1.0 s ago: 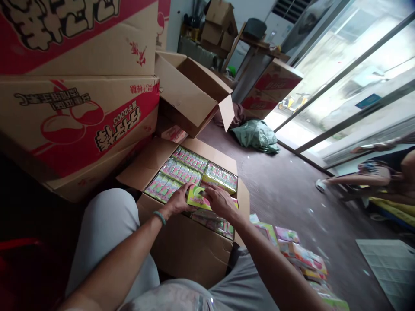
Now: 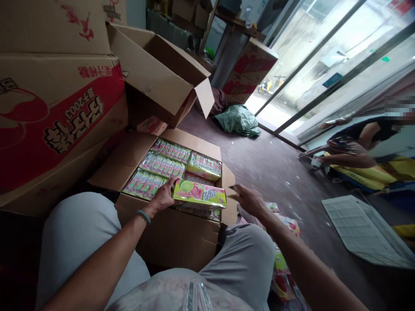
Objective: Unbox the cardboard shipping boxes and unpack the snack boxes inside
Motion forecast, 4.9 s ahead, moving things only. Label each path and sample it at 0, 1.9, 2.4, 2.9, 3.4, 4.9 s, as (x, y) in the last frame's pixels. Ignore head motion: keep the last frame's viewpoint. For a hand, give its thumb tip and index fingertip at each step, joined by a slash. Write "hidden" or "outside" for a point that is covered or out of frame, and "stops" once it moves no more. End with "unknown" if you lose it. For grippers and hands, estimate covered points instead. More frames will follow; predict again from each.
green snack box: (200, 193) (273, 219) stops
green snack box: (198, 211) (201, 204) (201, 203) (200, 205) (202, 207) (261, 208)
green snack box: (146, 185) (146, 185) (146, 185) (146, 185) (146, 185) (157, 189)
left hand: (182, 201)/(180, 179) (178, 205)/(188, 189) (185, 219)/(178, 196) (184, 220)/(178, 198) (184, 222)/(178, 200) (147, 175)/(134, 172)
right hand: (230, 196)/(232, 190) (238, 213)/(229, 204) (189, 206)/(188, 206) (227, 201)/(224, 205) (186, 210)/(184, 212) (242, 201)/(247, 195)

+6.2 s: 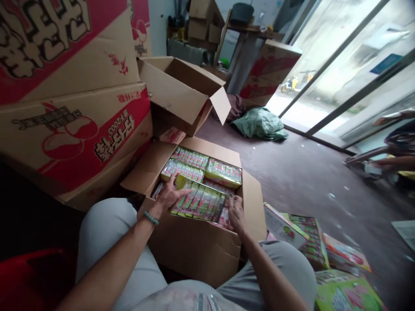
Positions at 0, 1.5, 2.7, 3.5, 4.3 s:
green snack box: (200, 200) (210, 211) (267, 172) stops
green snack box: (182, 171) (182, 171) (183, 180) (184, 187) (205, 191)
left hand: (189, 192)/(182, 176) (200, 223)/(198, 194) (182, 189)/(175, 176) (175, 198)/(174, 173) (185, 198)/(187, 185)
right hand: (231, 198)/(230, 198) (227, 227)/(227, 208) (224, 208)/(223, 207) (195, 194)/(199, 192) (223, 196)/(220, 189)

